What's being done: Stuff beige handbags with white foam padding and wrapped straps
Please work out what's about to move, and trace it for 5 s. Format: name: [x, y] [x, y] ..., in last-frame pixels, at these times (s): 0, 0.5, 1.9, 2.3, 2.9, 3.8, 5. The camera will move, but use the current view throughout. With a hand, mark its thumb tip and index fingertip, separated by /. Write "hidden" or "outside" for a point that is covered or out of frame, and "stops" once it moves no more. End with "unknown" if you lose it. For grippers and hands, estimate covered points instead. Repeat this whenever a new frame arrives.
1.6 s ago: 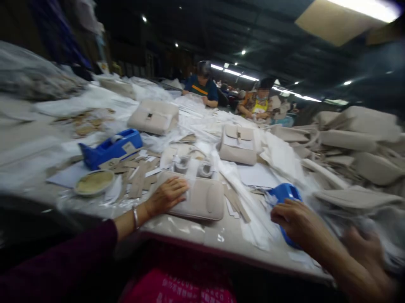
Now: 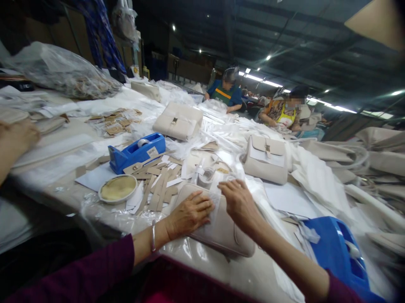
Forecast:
strip of clear tape: hidden hidden hidden outside outside [210, 197] hidden
right hand: [225, 191]/[218, 188] [212, 202]/[212, 187] unknown

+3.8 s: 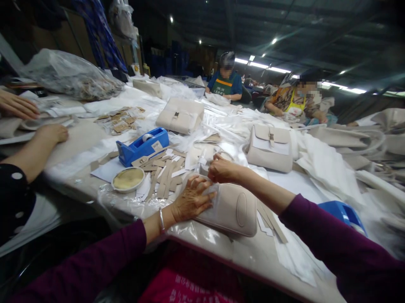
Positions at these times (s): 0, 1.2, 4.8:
beige handbag with wrapped straps: [223, 206] [223, 206] [234, 197]
left hand: [212, 205]/[218, 195] [210, 203]/[218, 193] [255, 205]/[247, 203]
right hand: [215, 177]/[217, 180] [221, 179]/[219, 169] [258, 167]/[252, 165]

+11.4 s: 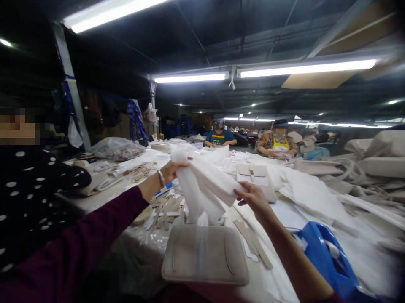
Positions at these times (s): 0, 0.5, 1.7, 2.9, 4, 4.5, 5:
beige handbag with wrapped straps: [204, 252] [204, 252] [205, 255] [204, 263] [207, 262] [209, 264] [207, 261]
bunch of white foam pieces: [202, 185] [225, 176] [220, 178] stops
curved white foam piece: hidden hidden [279, 224] [263, 275] [259, 263] [244, 235] [241, 231]
left hand: [190, 165]/[191, 160] [212, 167]/[211, 169] [248, 218]/[250, 221] [244, 226]/[238, 231] stops
right hand: [234, 191]/[234, 187] [240, 178]/[242, 179] [273, 217]/[267, 218] [252, 243]/[246, 231] [265, 272]/[255, 257] [247, 249]/[248, 245] [243, 236]/[242, 236]

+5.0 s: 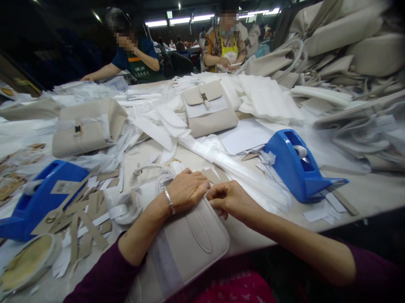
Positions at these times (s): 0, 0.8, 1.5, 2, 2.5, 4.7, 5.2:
beige handbag with wrapped straps: [180, 244] [175, 253] [171, 253] [167, 262] [179, 237] [172, 194] [138, 270]
left hand: [209, 187]/[209, 194] [208, 192]/[204, 196] [198, 179]/[200, 173] [105, 273]/[105, 255] [151, 241]/[142, 216] unknown
right hand: [214, 205]/[213, 207] [205, 191]/[208, 164] [181, 200]/[199, 169] [179, 205]/[189, 184] [195, 200]/[200, 169] [127, 231]/[142, 223] [106, 234]/[133, 235]

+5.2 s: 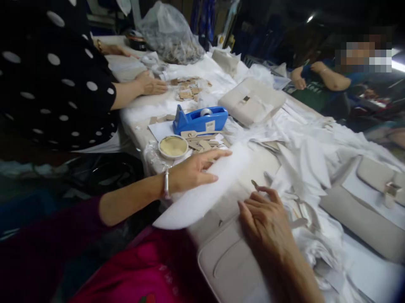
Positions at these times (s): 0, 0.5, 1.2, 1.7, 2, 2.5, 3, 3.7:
beige handbag with wrapped straps: [247, 265] [243, 265] [245, 275] [245, 269] [247, 277] hidden hidden [250, 280]
curved white foam piece: [202, 192] [201, 230] [201, 227] [201, 226] [212, 225] hidden hidden hidden
left hand: [225, 181]/[235, 151] [219, 227]/[242, 204] [197, 215]/[219, 222] [181, 229]/[208, 238] [207, 228]/[213, 232] [232, 227]/[227, 223] unknown
right hand: [242, 203]/[247, 224] [251, 215]/[254, 232] [233, 205]/[241, 225] [232, 206]/[240, 223] [233, 206]/[237, 216] unknown

